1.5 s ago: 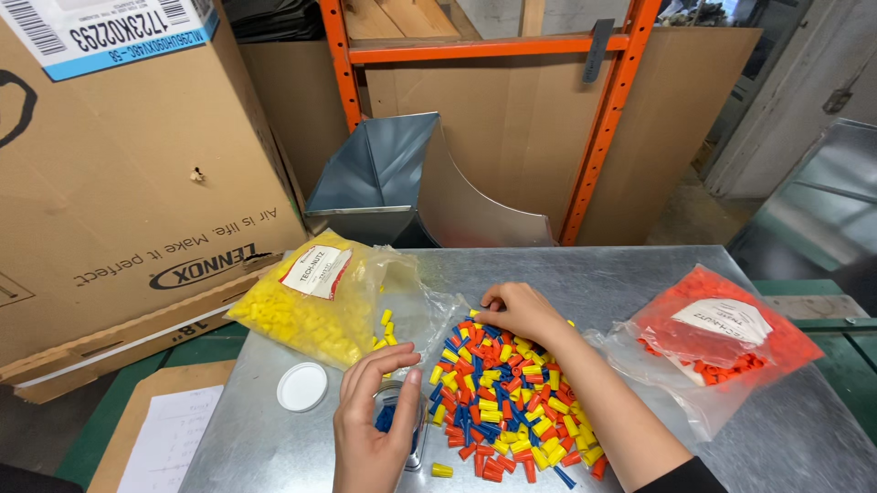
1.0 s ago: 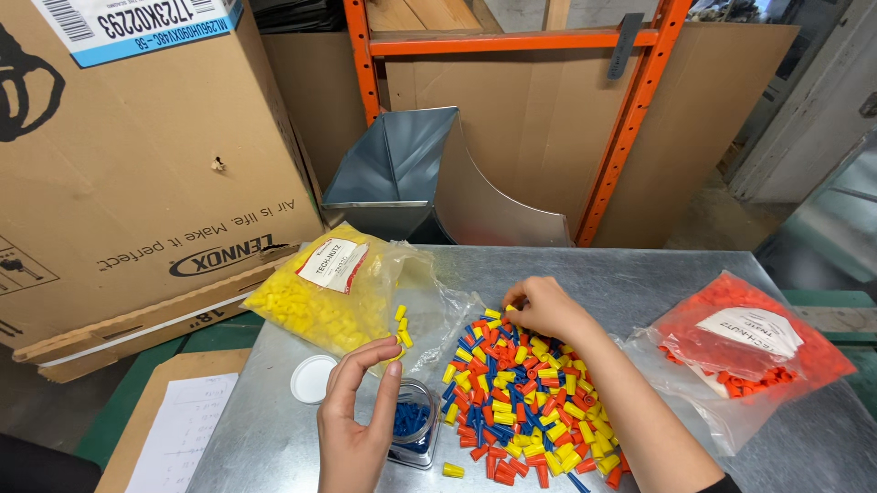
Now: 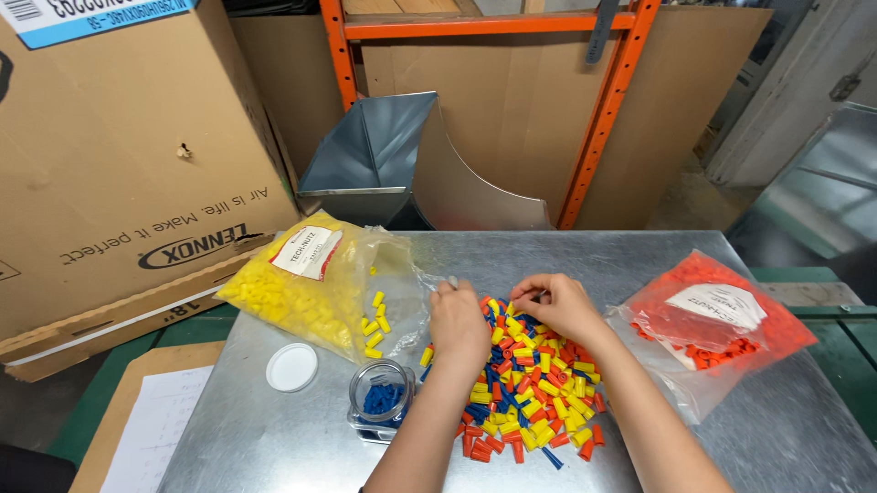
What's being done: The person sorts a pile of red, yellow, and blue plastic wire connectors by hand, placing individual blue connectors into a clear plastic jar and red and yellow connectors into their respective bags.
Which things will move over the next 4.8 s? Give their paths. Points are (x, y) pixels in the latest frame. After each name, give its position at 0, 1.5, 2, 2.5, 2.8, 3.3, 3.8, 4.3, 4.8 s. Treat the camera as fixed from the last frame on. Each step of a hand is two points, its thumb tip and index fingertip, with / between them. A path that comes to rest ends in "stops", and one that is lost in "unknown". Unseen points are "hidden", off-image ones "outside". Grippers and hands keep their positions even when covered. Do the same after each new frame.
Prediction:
clear plastic jar: (381, 401) (381, 401) (381, 401) (381, 401) (381, 401) (370, 398) (440, 287) (497, 242) (492, 255)
yellow wire connector: hidden (468, 302) (468, 302) (466, 291) (392, 295) hidden hidden hidden hidden
left hand: (460, 317)/(466, 298) (375, 406)/(371, 364) (393, 346)/(394, 323) (414, 325)/(420, 305) (395, 420)/(374, 342) (405, 430)/(366, 350) (451, 338)/(412, 226) (442, 315)/(435, 276) (451, 311)/(460, 295)
right hand: (519, 307)/(512, 296) (483, 299)/(478, 301) (490, 289)/(481, 290) (472, 301)/(473, 297) (395, 307)/(407, 311) (427, 301)/(422, 297) (447, 340)/(439, 248) (485, 265)/(502, 211) (496, 289)/(524, 227)

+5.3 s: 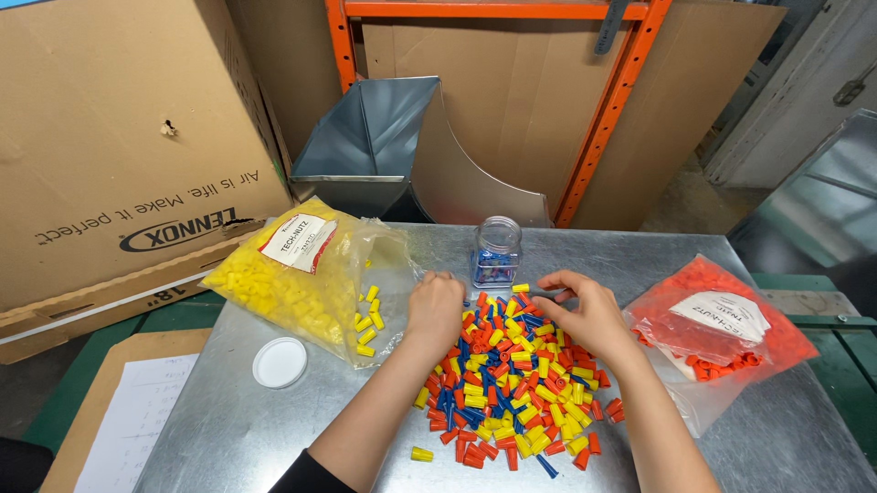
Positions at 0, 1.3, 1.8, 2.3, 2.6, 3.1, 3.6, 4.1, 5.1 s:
left hand: (448, 302)/(457, 303) (448, 355)/(448, 340) (459, 366)/(451, 346) (437, 327)/(438, 323) (439, 332)/(436, 330) (502, 231)/(505, 224) (426, 307)/(423, 287) (443, 309)/(438, 296) (462, 308)/(470, 294)
right hand: (536, 304)/(538, 288) (531, 299)/(532, 293) (373, 285)/(371, 275) (454, 330)/(449, 323) (467, 334)/(461, 327) (533, 335)/(529, 319) (504, 324)/(488, 313) (602, 349)/(610, 341) (522, 310)/(503, 302)

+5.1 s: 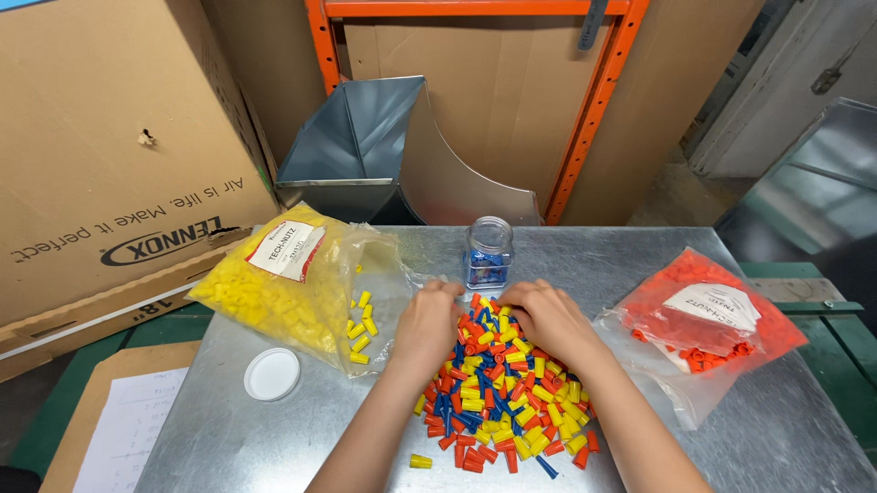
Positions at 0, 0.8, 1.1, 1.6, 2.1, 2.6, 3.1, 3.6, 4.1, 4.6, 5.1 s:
blue plastic connector: hidden hidden hidden hidden (486, 319) (532, 258) (494, 229) hidden hidden hidden hidden
left hand: (456, 310)/(464, 295) (447, 314)/(445, 311) (473, 318)/(468, 313) (471, 320)/(467, 322) (468, 327)/(465, 330) (494, 226)/(493, 226) (446, 306)/(449, 288) (458, 322)/(457, 305) (453, 333)/(448, 314) (459, 351)/(459, 322) (463, 324)/(462, 308)
right hand: (517, 310)/(498, 302) (372, 295)/(364, 294) (507, 304)/(495, 297) (493, 324)/(483, 315) (491, 328)/(485, 320) (528, 277)/(523, 257) (495, 239)/(487, 226) (519, 239)/(506, 221) (563, 310)/(553, 296) (555, 318)/(545, 303) (507, 314)/(501, 304)

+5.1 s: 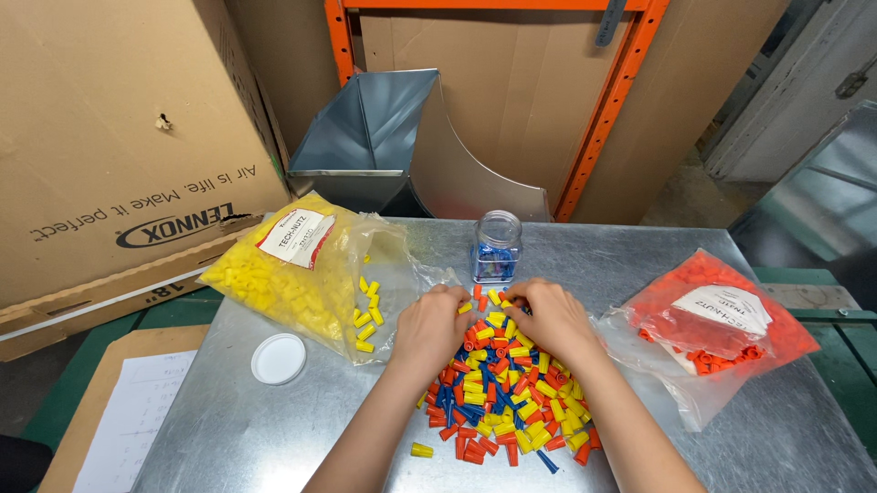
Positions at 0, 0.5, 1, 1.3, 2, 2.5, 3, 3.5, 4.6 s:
yellow wire connector: (506, 304) (413, 286) hidden hidden hidden hidden hidden hidden hidden
left hand: (468, 317)/(468, 301) (437, 326)/(434, 314) (450, 318)/(450, 305) (454, 308)/(446, 296) (456, 318)/(449, 304) (451, 299)/(449, 289) (384, 303)/(369, 263) (443, 303)/(458, 286) (486, 293)/(470, 293)
right hand: (513, 309)/(507, 299) (413, 299)/(409, 283) (477, 282)/(464, 276) (485, 303)/(473, 297) (470, 317)/(465, 310) (570, 341)/(579, 334) (707, 341)/(699, 320) (506, 316)/(501, 310) (549, 308)/(543, 298)

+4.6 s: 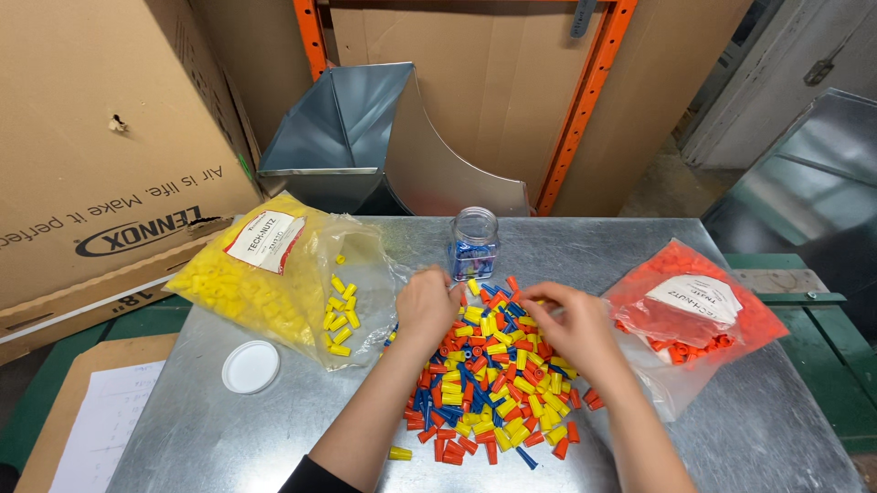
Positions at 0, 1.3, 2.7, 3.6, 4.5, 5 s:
left hand: (464, 289)/(448, 290) (361, 321)/(378, 309) (395, 325)/(417, 312) (587, 319)/(599, 311) (439, 331)/(440, 313) (438, 326)/(436, 312)
right hand: (525, 303)/(519, 293) (511, 274)/(510, 262) (469, 292)/(450, 284) (683, 340)/(668, 334) (468, 291)/(476, 287) (359, 280)/(354, 268)

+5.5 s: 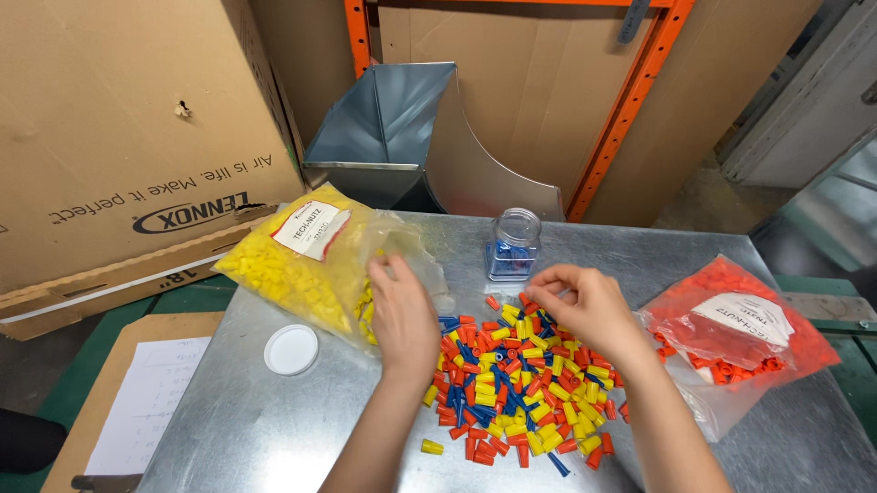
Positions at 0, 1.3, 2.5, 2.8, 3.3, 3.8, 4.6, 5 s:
red wire connector: hidden hidden hidden hidden hidden hidden (563, 314) (657, 348)
left hand: (419, 294)/(415, 267) (489, 304)/(490, 289) (505, 312)/(518, 299) (514, 302)/(530, 298) (616, 324)/(608, 314) (598, 321)/(616, 309) (536, 316)/(535, 316) (626, 333)/(627, 328)
right hand: (531, 294)/(530, 284) (555, 296)/(548, 286) (608, 313)/(603, 305) (553, 286)/(551, 279) (740, 357)/(708, 331) (671, 323)/(653, 309) (567, 326)/(559, 312) (653, 358)/(645, 339)

